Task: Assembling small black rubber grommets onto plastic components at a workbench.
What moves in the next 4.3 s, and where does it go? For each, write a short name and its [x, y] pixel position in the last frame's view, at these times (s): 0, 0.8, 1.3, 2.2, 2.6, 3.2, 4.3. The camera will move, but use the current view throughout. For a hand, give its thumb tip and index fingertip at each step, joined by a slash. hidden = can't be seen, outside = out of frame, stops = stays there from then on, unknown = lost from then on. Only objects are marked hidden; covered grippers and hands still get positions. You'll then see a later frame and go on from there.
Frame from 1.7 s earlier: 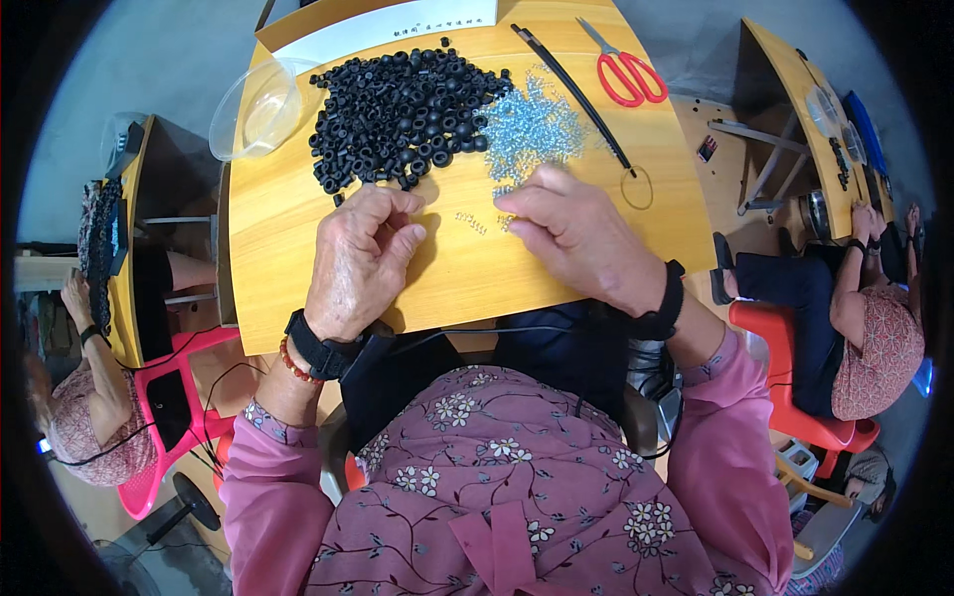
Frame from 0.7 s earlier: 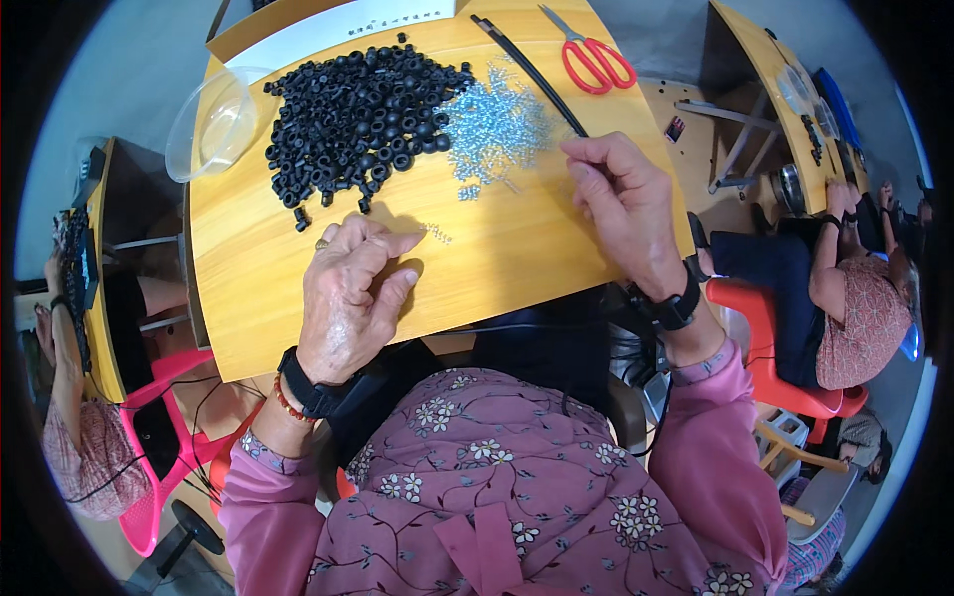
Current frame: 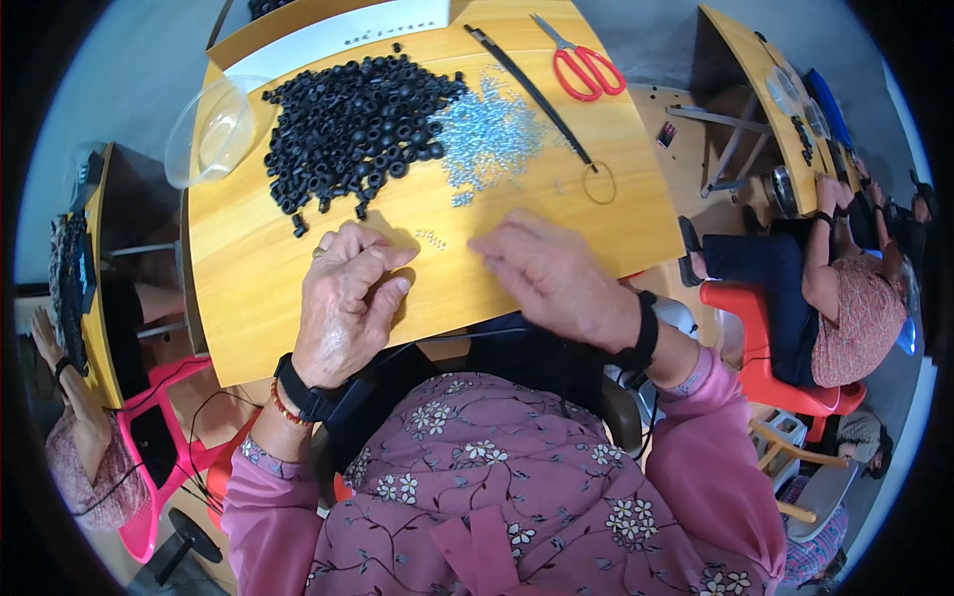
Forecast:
black plastic round housing: hidden hidden hidden [382, 181] [388, 180] [389, 208] [375, 265]
small tangle of metal springs: [429, 238] [412, 250] [433, 206] hidden hidden hidden hidden
left hand: [402, 283]/[408, 259] [404, 287]/[410, 260] [405, 280]/[415, 241] [386, 191]/[388, 175] [385, 191]/[385, 170] [383, 223]/[371, 208] [371, 275]/[357, 251]
right hand: [502, 265]/[489, 249] [471, 233]/[474, 226] [476, 277]/[476, 267] [510, 247]/[517, 237] [511, 247]/[518, 239] [516, 239]/[511, 230] [396, 250]/[388, 235]

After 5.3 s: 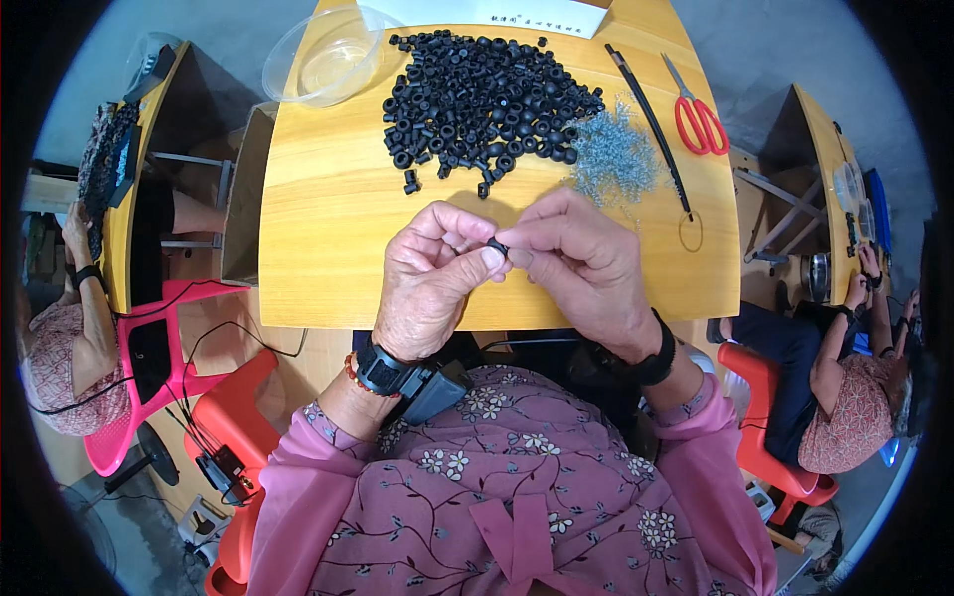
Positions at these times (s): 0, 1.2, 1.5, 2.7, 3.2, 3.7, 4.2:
small black plastic plug: hidden [493, 176] [523, 198] [531, 222] [514, 228] [505, 235] [502, 238]
right hand: [520, 250]/[515, 241] [509, 184]/[505, 169] [532, 203]/[535, 195] [544, 221]/[523, 205] [526, 233]/[510, 215] [519, 239]/[503, 221] [514, 242]/[498, 226]

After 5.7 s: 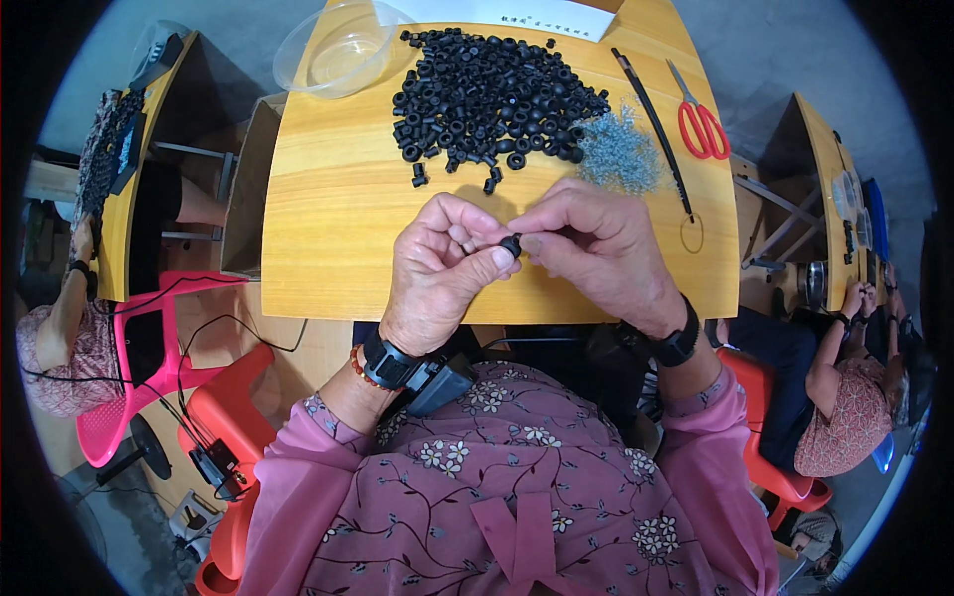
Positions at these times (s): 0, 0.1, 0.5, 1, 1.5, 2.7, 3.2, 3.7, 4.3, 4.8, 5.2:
black plastic round housing: [508, 247] [509, 247] [509, 247] [508, 245] [499, 242] [496, 241] [505, 253] [505, 244] [512, 245] [501, 228] [369, 238]
small black plastic plug: [516, 238] [516, 238] [515, 244] [514, 242] [503, 241] [500, 240] hidden hidden hidden [502, 220] hidden
left hand: [505, 252]/[489, 226] [505, 251]/[487, 226] [507, 253]/[477, 241] [509, 250]/[479, 233] [502, 244]/[479, 220] [484, 242]/[469, 208] [496, 239]/[505, 241] [493, 233]/[502, 237] [508, 252]/[511, 256] [496, 235]/[507, 232] [343, 243]/[367, 250]
right hand: [528, 241]/[521, 232] [528, 241]/[521, 233] [534, 248]/[524, 240] [528, 251]/[511, 241] [520, 246]/[499, 234] [495, 252]/[500, 225] [503, 260]/[503, 231] [509, 264]/[510, 229] [511, 266]/[533, 253] [512, 271]/[517, 225] [591, 293]/[594, 282]

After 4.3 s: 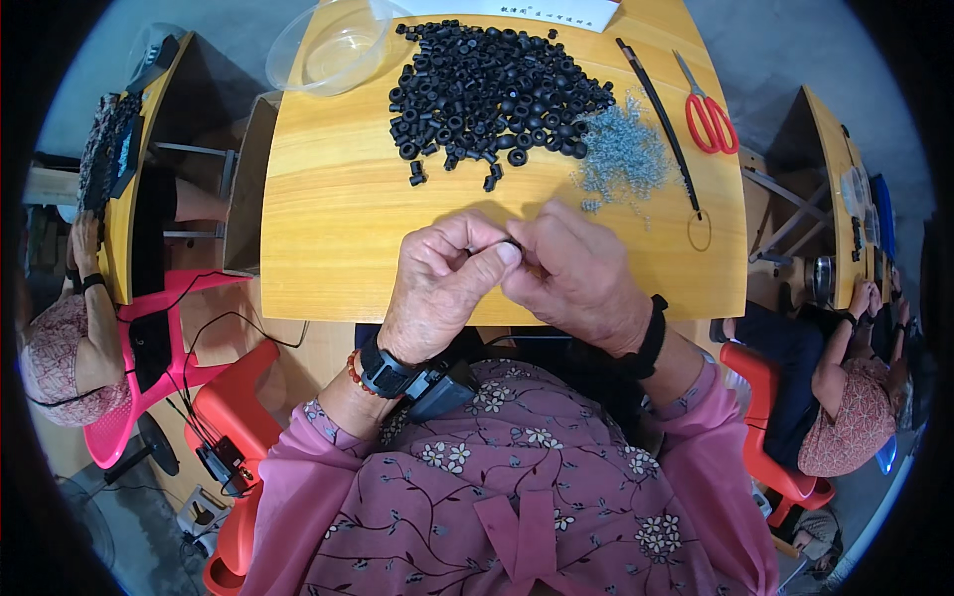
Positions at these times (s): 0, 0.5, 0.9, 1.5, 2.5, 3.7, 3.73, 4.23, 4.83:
black plastic round housing: [513, 244] [502, 227] [365, 239] hidden hidden hidden hidden hidden hidden
black plastic round housing: hidden hidden hidden hidden [517, 159] [519, 174] [524, 184] [507, 242] [501, 234]
left hand: [509, 251]/[513, 255] [496, 234]/[507, 231] [339, 246]/[364, 252] [196, 248]/[209, 242] [487, 169]/[517, 157] [515, 183]/[508, 159] [520, 197]/[512, 171] [505, 254]/[504, 228] [504, 243]/[498, 226]
right hand: [512, 266]/[534, 253] [513, 271]/[517, 224] [595, 292]/[598, 280] [647, 227]/[655, 228] [645, 252]/[651, 252] [649, 248]/[652, 245] [651, 247]/[653, 245] [552, 229]/[556, 227] [529, 236]/[520, 226]

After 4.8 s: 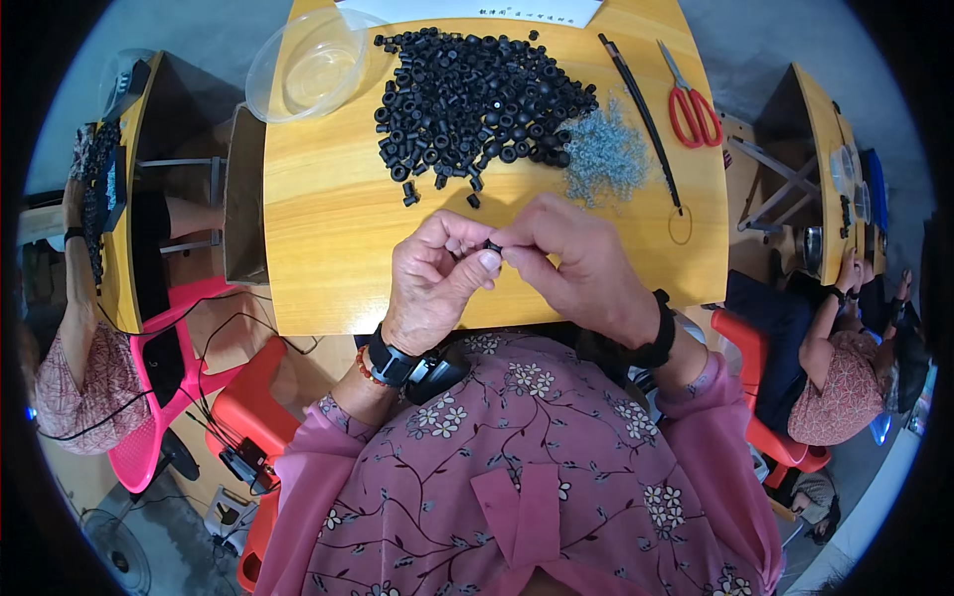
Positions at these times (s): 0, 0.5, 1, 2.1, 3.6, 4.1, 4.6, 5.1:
small black plastic plug: [474, 201] [474, 201] [474, 201] hidden [506, 232] [508, 225] [505, 230] [501, 235]
left hand: [495, 256]/[489, 239] [492, 250]/[489, 232] [489, 255]/[483, 237] [478, 266]/[480, 248] [492, 245]/[494, 224] stops
right hand: [517, 252]/[509, 244] [519, 248]/[502, 235] [516, 237]/[509, 229] [509, 224]/[501, 203] [518, 238]/[513, 229] [521, 230]/[516, 218] [522, 233]/[519, 227] [517, 239]/[516, 237]

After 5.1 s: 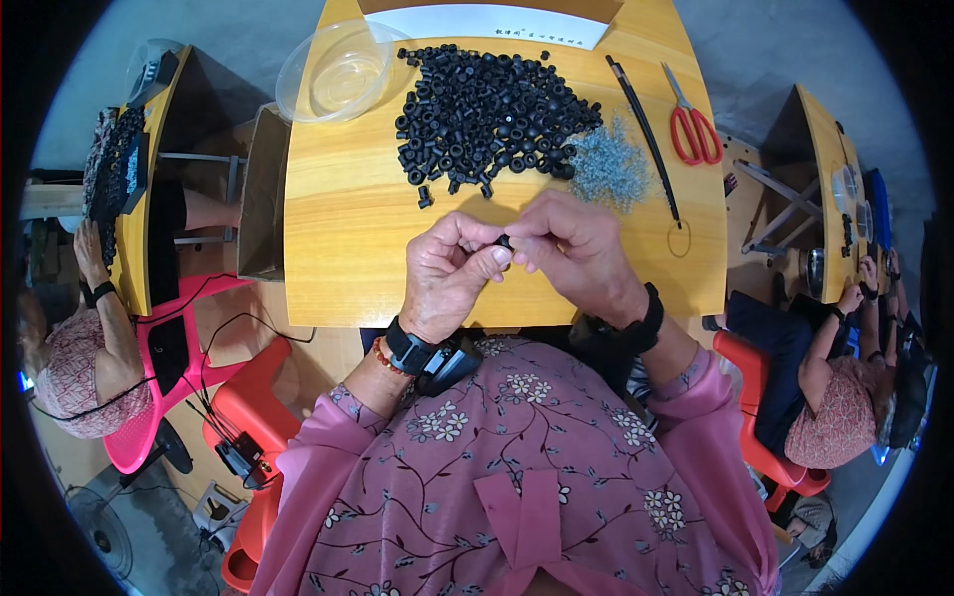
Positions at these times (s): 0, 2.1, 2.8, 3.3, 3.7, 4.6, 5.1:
right hand: [521, 243]/[521, 240] [504, 273]/[512, 238] [507, 270]/[526, 251] [511, 265]/[523, 247] [528, 259]/[507, 232] [531, 256]/[534, 254] [526, 250]/[507, 236]

